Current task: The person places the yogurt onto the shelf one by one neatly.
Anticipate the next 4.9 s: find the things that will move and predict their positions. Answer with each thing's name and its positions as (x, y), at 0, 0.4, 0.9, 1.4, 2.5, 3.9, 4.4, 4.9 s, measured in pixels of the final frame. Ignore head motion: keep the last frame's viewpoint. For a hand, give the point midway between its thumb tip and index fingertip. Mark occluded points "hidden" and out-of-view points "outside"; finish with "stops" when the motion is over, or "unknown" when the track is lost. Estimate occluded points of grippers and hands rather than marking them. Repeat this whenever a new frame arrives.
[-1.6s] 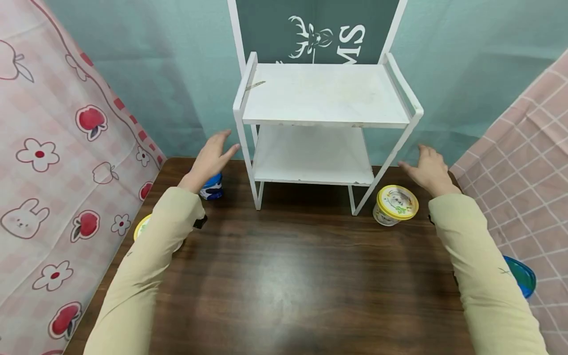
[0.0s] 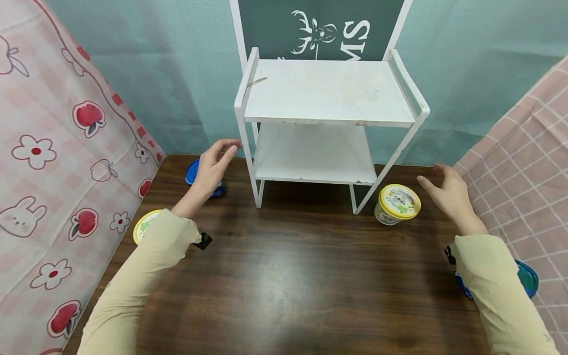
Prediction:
right hand: (439, 169) (439, 176) (437, 183) (434, 192) (417, 210) (408, 213) stops

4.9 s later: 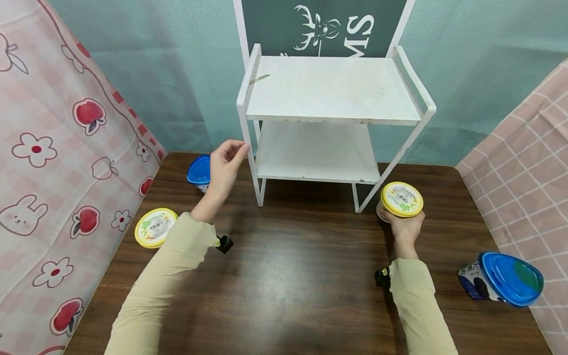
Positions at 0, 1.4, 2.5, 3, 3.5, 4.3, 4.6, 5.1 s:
yogurt tub with round yellow lid: (400, 202) (413, 199) (429, 189) (429, 192) (424, 195) (404, 196) (398, 195) (385, 194)
right hand: (409, 210) (423, 202) (438, 194) (439, 198) (433, 202) (414, 204) (407, 202) (396, 202)

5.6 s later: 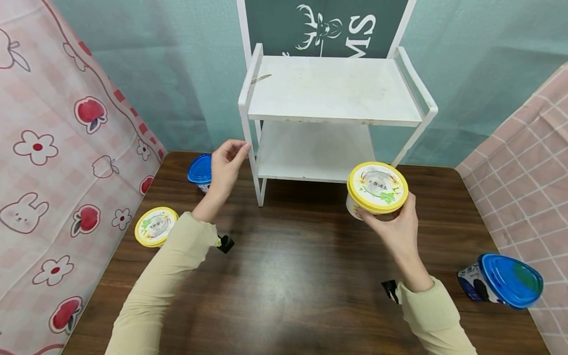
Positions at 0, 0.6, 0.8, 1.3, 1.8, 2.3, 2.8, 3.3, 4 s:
yogurt tub with round yellow lid: (376, 191) (363, 188) (359, 186) (347, 183) (332, 179) (322, 174) (310, 168) (306, 161) (298, 149)
right hand: (384, 199) (372, 195) (368, 194) (355, 189) (341, 186) (331, 179) (319, 174) (314, 166) (306, 155)

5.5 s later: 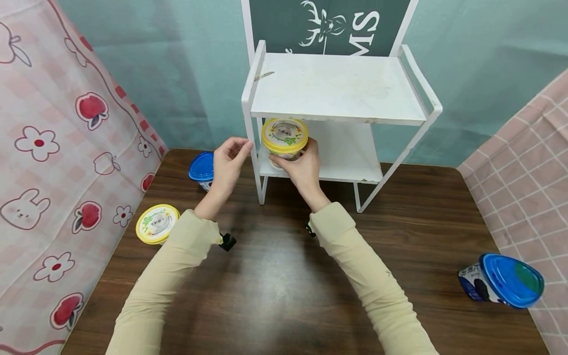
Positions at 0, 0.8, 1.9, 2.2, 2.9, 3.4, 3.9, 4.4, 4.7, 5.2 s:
right hand: (291, 144) (289, 146) (300, 176) (300, 187) (317, 202) (331, 210) (350, 213) (375, 209) (391, 204) (418, 202)

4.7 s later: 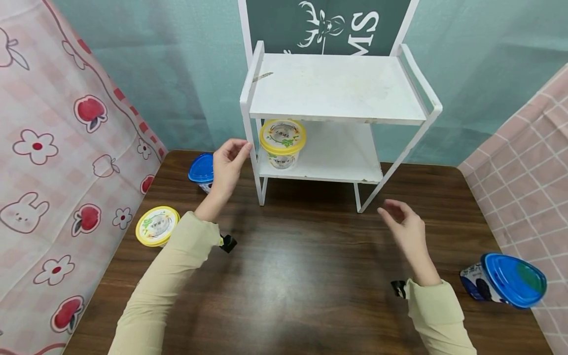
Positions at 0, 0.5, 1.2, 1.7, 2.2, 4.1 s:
right hand: (391, 206) (419, 204) (462, 208) (491, 218) (519, 232) unknown

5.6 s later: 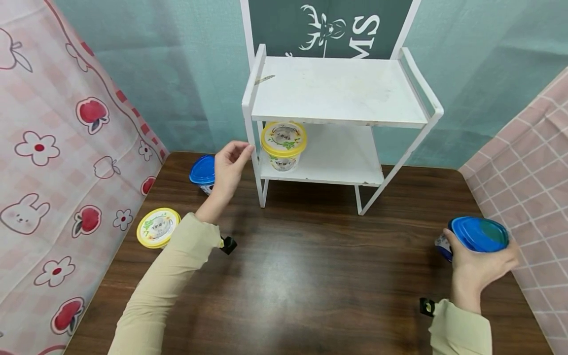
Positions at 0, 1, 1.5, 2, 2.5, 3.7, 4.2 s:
yogurt tub with triangular blue lid: (473, 241) (442, 219) (429, 217) (413, 215) (398, 212) (372, 196) (366, 190)
right hand: (492, 233) (459, 214) (445, 212) unknown

